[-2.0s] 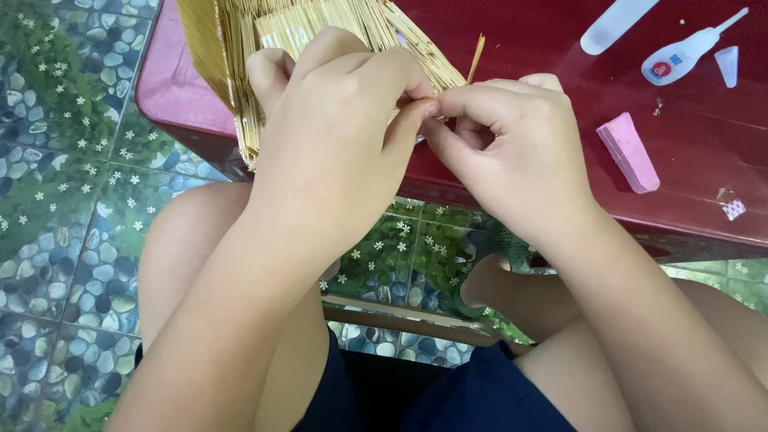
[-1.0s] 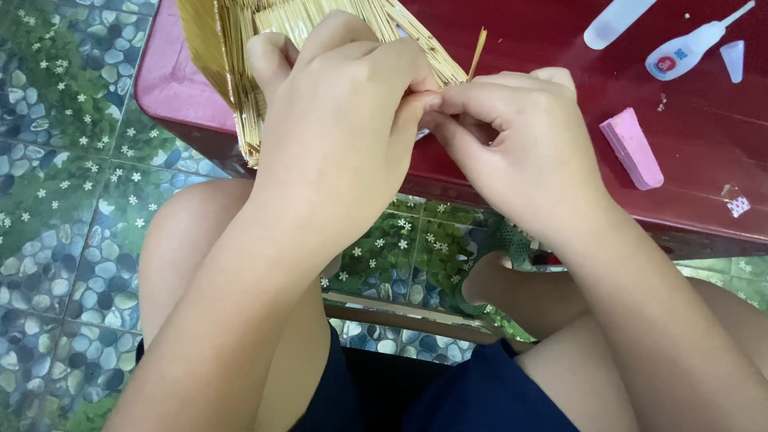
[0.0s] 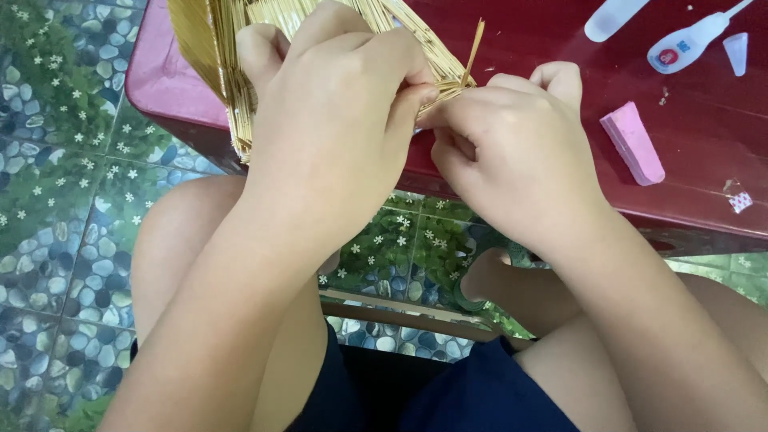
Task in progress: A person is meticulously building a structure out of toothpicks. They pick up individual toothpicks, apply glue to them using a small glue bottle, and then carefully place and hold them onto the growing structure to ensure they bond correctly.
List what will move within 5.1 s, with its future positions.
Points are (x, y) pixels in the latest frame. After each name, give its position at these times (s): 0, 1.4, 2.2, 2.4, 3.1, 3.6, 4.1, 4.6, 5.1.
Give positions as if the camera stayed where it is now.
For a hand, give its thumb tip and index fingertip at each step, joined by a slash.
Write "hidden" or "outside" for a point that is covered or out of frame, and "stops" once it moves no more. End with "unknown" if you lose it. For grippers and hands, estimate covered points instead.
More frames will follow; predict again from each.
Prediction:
left hand: (405, 83)/(409, 101) (419, 90)/(414, 99) (410, 87)/(412, 104) (417, 90)/(414, 104) (417, 91)/(413, 103) (410, 90)/(410, 102) stops
right hand: (460, 131)/(443, 152) (458, 119)/(435, 134) (430, 108)/(441, 147) (432, 107)/(456, 149) (428, 102)/(453, 149) (429, 104)/(464, 145) (430, 102)/(478, 142) stops

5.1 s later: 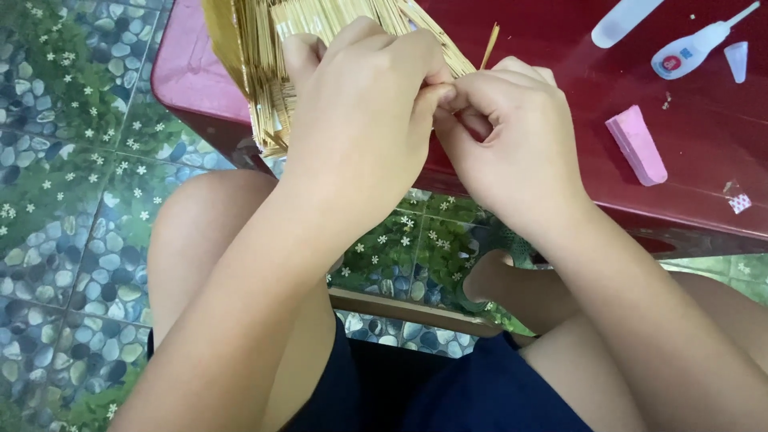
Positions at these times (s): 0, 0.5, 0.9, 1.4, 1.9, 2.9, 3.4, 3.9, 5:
right hand: (443, 104)/(485, 140) (440, 103)/(483, 139) (439, 106)/(482, 143) (439, 103)/(464, 141) (438, 105)/(445, 133) (442, 104)/(465, 141) (439, 106)/(480, 143) (441, 105)/(468, 142) (446, 103)/(463, 141)

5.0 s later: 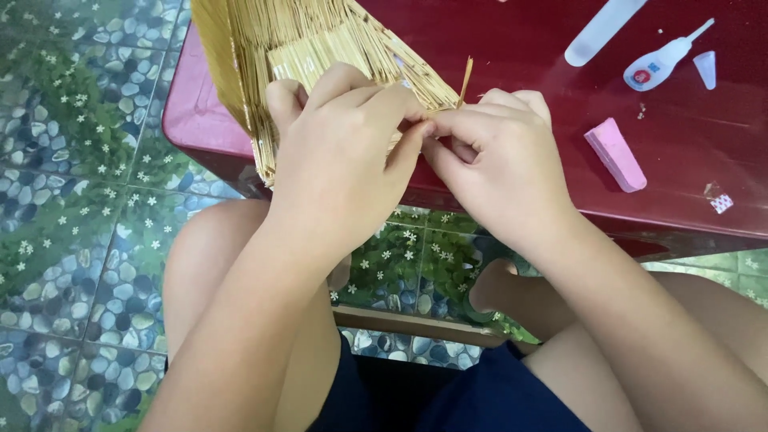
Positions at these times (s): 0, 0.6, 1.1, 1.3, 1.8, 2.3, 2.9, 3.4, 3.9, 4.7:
left hand: (421, 126)/(415, 130) (421, 132)/(417, 130) (420, 133)/(418, 129) (420, 129)/(418, 130) (412, 128)/(407, 141) (411, 124)/(406, 144) (411, 118)/(410, 141) stops

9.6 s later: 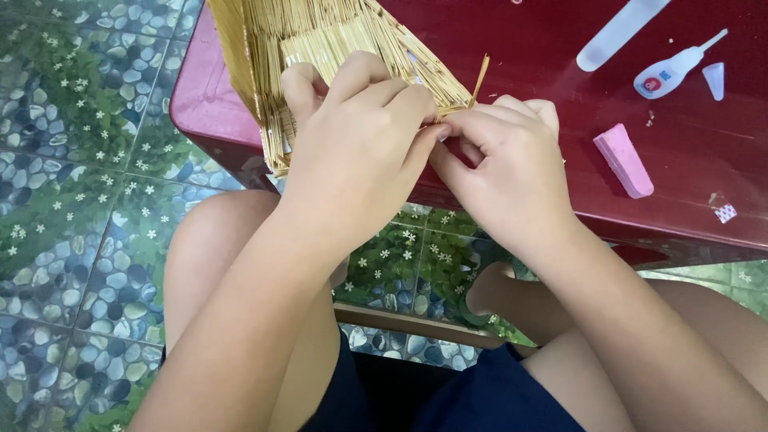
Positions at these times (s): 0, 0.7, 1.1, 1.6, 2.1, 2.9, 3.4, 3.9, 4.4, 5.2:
left hand: (437, 118)/(411, 138) (444, 121)/(421, 128) (442, 115)/(419, 136) (439, 119)/(414, 139) (438, 120)/(419, 134) (436, 118)/(419, 123) (432, 118)/(416, 135) stops
right hand: (445, 140)/(468, 166) (449, 137)/(449, 155) (443, 137)/(475, 166) (443, 137)/(476, 167) (445, 142)/(471, 167) (432, 133)/(438, 144) (437, 131)/(453, 165) (439, 130)/(469, 168) (438, 133)/(464, 170) (439, 136)/(450, 163)

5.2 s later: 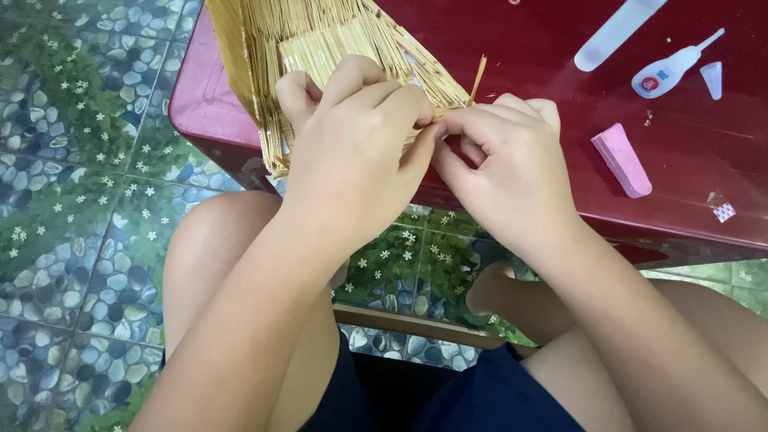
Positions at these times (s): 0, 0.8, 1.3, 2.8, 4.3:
left hand: (432, 123)/(415, 138) (436, 123)/(429, 130) (432, 122)/(419, 144) stops

